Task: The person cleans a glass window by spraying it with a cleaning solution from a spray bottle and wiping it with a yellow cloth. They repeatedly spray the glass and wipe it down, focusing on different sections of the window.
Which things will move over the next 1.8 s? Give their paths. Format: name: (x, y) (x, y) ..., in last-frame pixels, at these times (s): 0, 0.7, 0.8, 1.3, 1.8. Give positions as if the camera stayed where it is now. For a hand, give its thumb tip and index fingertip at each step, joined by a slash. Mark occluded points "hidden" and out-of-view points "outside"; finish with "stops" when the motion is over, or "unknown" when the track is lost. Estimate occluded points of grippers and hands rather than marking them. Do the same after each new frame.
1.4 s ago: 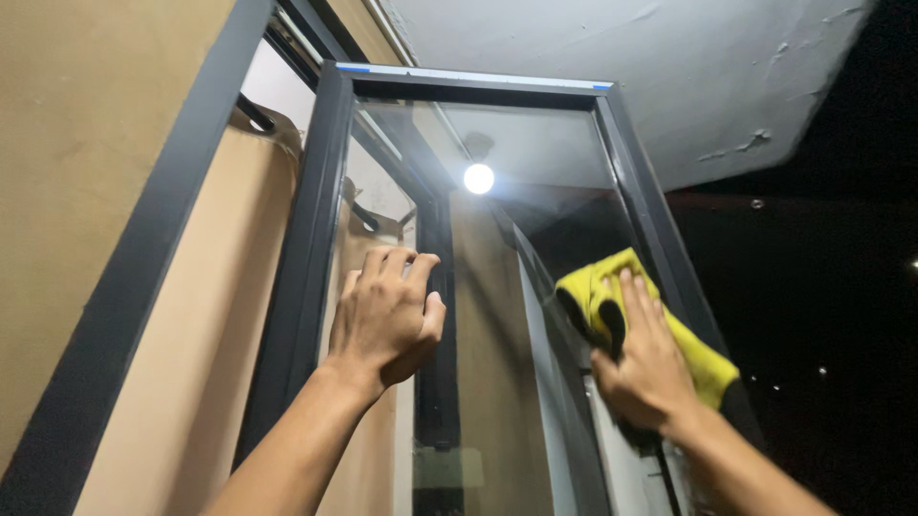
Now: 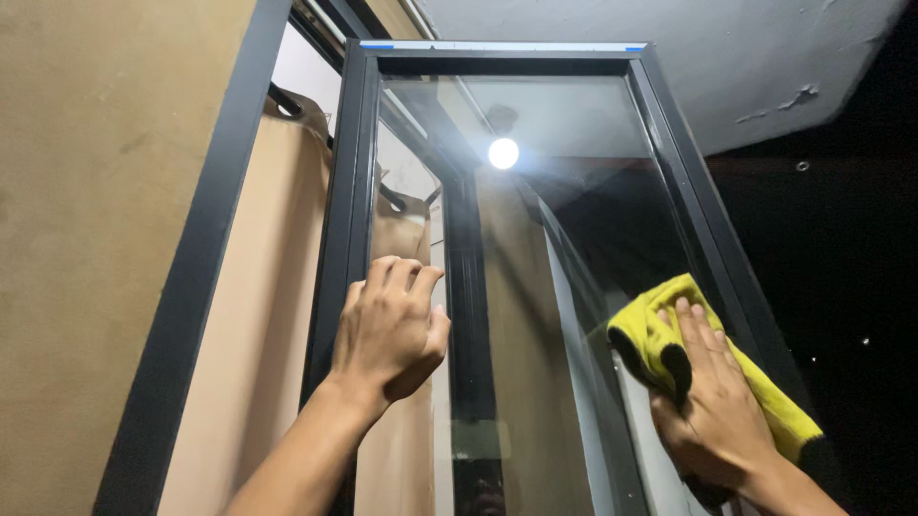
yellow cleaning cloth: (706, 367) (703, 361) (699, 331) (672, 344) (668, 332)
left hand: (437, 311)/(436, 273) (438, 308)/(441, 274) (439, 309)/(439, 275) (421, 291)/(410, 316) (426, 289)/(414, 316)
right hand: (648, 382)/(673, 309) (650, 374)/(659, 305) (638, 337)/(674, 272) (626, 382)/(626, 306) (618, 375)/(619, 296)

